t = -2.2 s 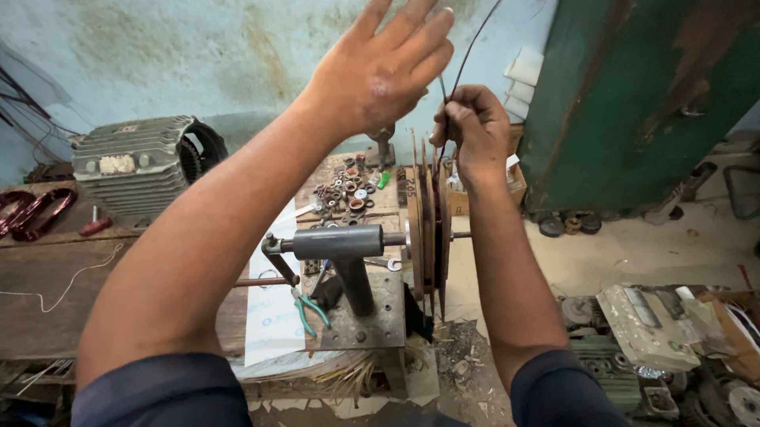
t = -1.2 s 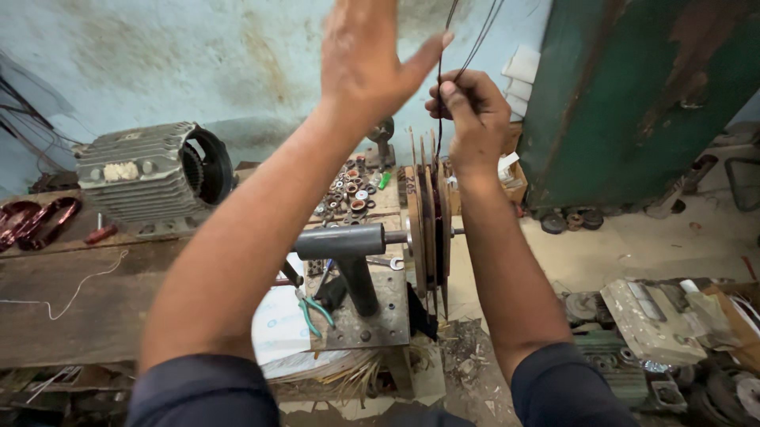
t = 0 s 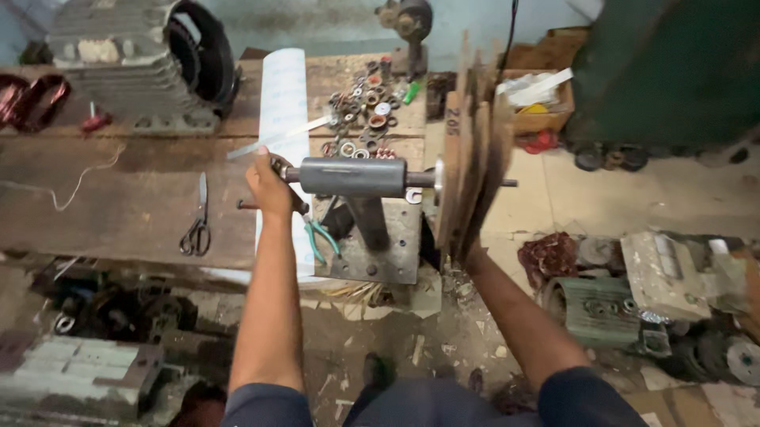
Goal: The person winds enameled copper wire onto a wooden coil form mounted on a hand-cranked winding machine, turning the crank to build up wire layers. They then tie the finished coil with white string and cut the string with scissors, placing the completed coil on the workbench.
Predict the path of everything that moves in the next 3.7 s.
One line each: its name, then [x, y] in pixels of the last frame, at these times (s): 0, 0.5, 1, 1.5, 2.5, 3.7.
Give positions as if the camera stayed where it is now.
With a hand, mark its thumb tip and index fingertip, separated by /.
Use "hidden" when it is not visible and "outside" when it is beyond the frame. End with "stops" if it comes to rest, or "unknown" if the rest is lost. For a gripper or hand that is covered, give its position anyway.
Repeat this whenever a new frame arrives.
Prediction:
steel wrench: [411, 196] [431, 159] [507, 244] [502, 288] [494, 200] [429, 376]
winding machine hand crank: [289, 195] [283, 202] [289, 198] [293, 182] [294, 174] [297, 176]
left hand: [262, 149]/[286, 166] [255, 166]/[273, 180] [263, 160]/[271, 166] [270, 142]/[285, 155] [278, 132]/[291, 138] [278, 143]/[285, 145]
right hand: [439, 213]/[443, 196] [393, 202]/[400, 191] [516, 263]/[517, 247] [548, 176]/[546, 158] [524, 96]/[541, 109] [497, 274]/[504, 261]

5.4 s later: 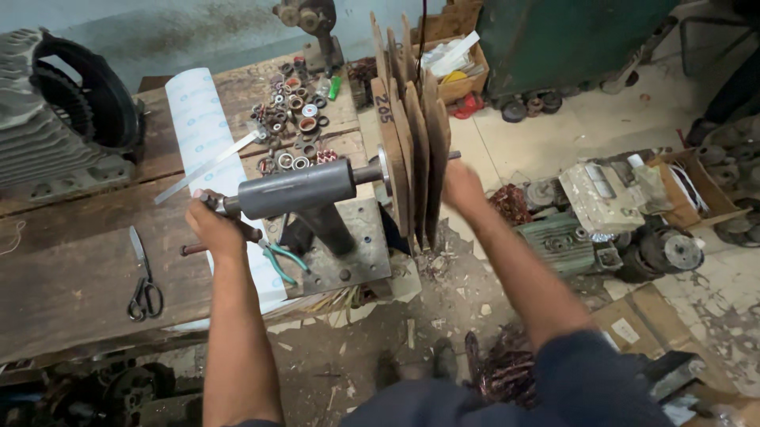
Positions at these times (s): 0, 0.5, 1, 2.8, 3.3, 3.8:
steel wrench: hidden [467, 99] [468, 225] hidden [445, 128] [437, 222]
winding machine hand crank: [237, 223] [236, 222] [240, 221] [234, 205] [229, 212] [231, 214]
left hand: [194, 196]/[207, 197] [194, 196]/[207, 195] [197, 193]/[211, 196] [194, 174]/[210, 179] [185, 181]/[204, 185] [189, 186]/[208, 189]
right hand: [434, 175]/[434, 160] [464, 72]/[464, 72] [472, 268]/[464, 253] unknown

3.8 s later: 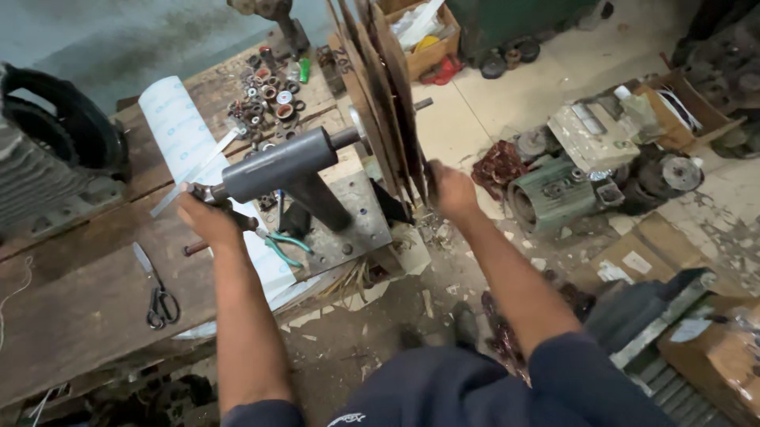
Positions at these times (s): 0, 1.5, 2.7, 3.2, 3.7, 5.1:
wooden coil form stack: [382, 107] [382, 107] [309, 104] stops
wooden end plate with red-striped block: [405, 104] hidden [364, 86] stops
steel wrench: [430, 184] [368, 137] hidden hidden hidden hidden
left hand: [179, 191]/[199, 191] [196, 205]/[209, 199] [400, 173]/[399, 123] [405, 168]/[400, 118] stops
right hand: [436, 186]/[434, 166] [363, 163]/[366, 147] [419, 139]/[401, 112] [434, 130]/[414, 114] [439, 126]/[424, 114] [395, 130]/[388, 120]

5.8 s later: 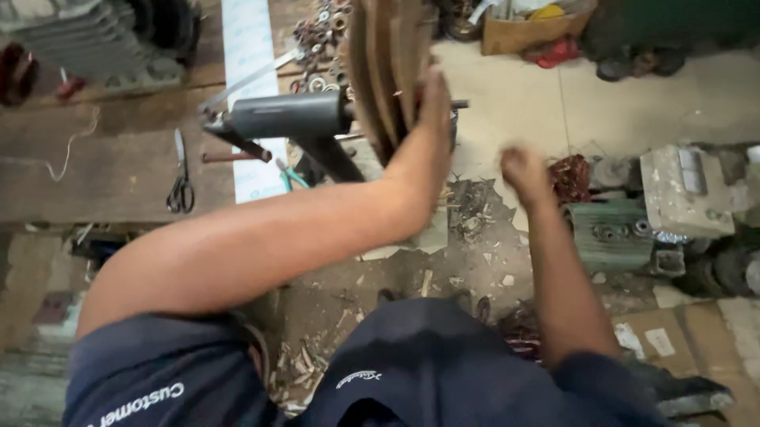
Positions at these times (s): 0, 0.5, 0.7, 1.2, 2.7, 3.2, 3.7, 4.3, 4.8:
wooden coil form stack: [380, 77] [410, 85] [414, 86] [398, 69] [373, 83] [424, 87] [517, 136] [231, 299] [175, 264]
wooden end plate with red-striped block: [416, 59] [424, 64] [427, 65] [421, 56] [418, 85] [462, 82] [569, 151] [217, 305] [155, 248]
left hand: [407, 160]/[427, 110] [403, 143]/[426, 103] [409, 119]/[422, 81] [406, 158]/[429, 114] [427, 172]/[367, 153] [465, 175]/[419, 154] [511, 253]/[457, 195] [249, 335]/[221, 319] [181, 278]/[170, 285]
right hand: [490, 173]/[488, 167] [370, 224]/[369, 200] [378, 220]/[377, 198] [482, 168]/[490, 154] [438, 92]/[402, 48] [479, 83]/[455, 43] [610, 129]/[627, 91] [276, 259]/[285, 211] [182, 227]/[197, 206]

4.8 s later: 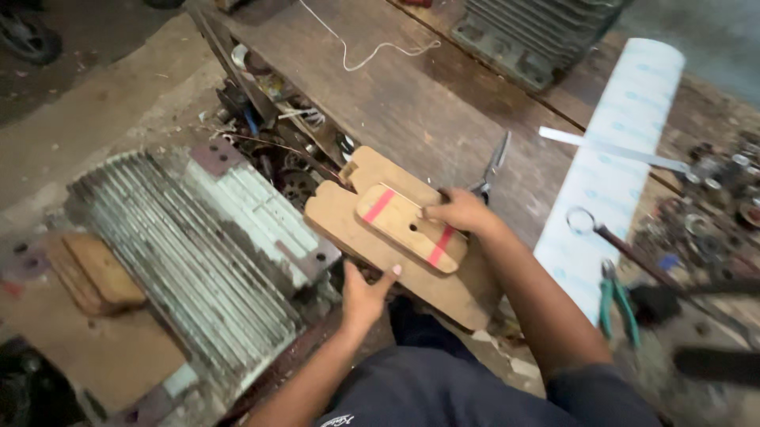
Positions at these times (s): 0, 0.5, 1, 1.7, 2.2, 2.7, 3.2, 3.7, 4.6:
wooden coil form stack: [398, 247] [356, 150] [373, 121] [375, 122] [376, 115] stops
wooden end plate with red-striped block: [411, 228] [360, 127] [378, 102] [380, 109] [376, 100] [376, 100] [376, 100] [376, 100] [382, 117]
white string: [347, 66] [347, 66] [347, 66] [347, 66] [347, 66] [353, 78] [402, 75] [396, 48] [396, 48]
left hand: [397, 268]/[369, 255] [342, 154]/[328, 160] [348, 139]/[343, 149] [324, 141]/[332, 161] [328, 43]/[336, 37] [349, 73]/[357, 65] [357, 56]/[362, 58] [342, 43]/[348, 33] [316, 100]/[311, 100]
right hand: [424, 213]/[435, 197] [366, 120]/[383, 128] [388, 100]/[406, 98] [399, 130]/[418, 112] [408, 91]/[417, 76] [447, 53]/[449, 52] [507, 114]/[519, 113] [463, 158]/[492, 148] [452, 165]/[469, 173]

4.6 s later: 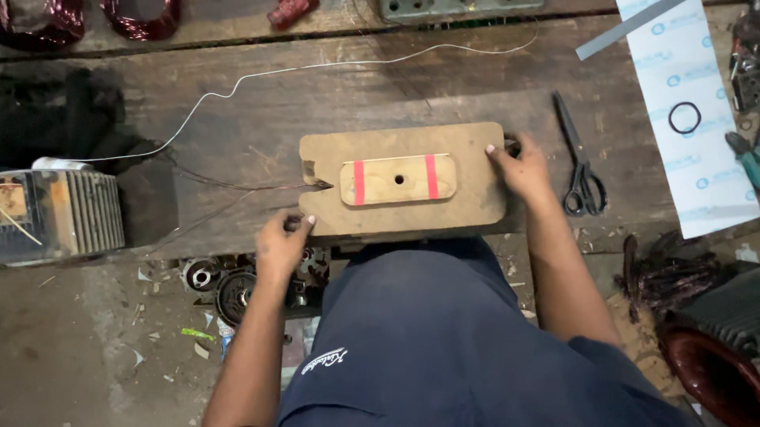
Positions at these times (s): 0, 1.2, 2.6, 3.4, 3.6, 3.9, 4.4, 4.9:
wooden end plate with red-striped block: [399, 179] [625, 148] [650, 141] stops
copper wire coil: hidden [412, 198] [421, 181] [413, 187] [412, 189] [407, 189] [387, 195] [402, 194]
left hand: [311, 220]/[297, 218] [566, 72]/[571, 53] [392, 223]/[398, 147] [385, 227]/[391, 148] [385, 227]/[389, 149] [383, 227]/[387, 149] [360, 174]/[357, 156] [363, 171]/[359, 158]
right hand: [490, 150]/[504, 137] [644, 236]/[655, 239] [454, 194]/[449, 144] [420, 168]/[422, 146] [421, 166]/[422, 147] [419, 166]/[412, 148] [409, 164]/[403, 152] [421, 163]/[417, 148]

